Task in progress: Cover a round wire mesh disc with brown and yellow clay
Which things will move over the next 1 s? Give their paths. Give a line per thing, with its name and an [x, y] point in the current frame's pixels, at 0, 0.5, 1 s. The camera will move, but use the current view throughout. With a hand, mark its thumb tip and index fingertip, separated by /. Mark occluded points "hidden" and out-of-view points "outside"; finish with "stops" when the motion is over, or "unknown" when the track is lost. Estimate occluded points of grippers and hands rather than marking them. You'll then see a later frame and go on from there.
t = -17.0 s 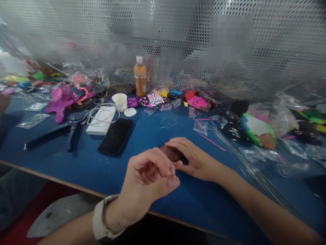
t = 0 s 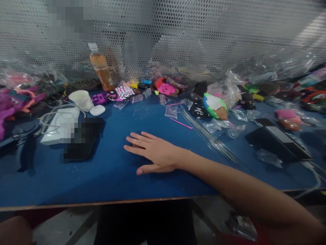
right hand: [137, 177]/[124, 148] [137, 177]/[124, 147] [140, 172]/[130, 143]

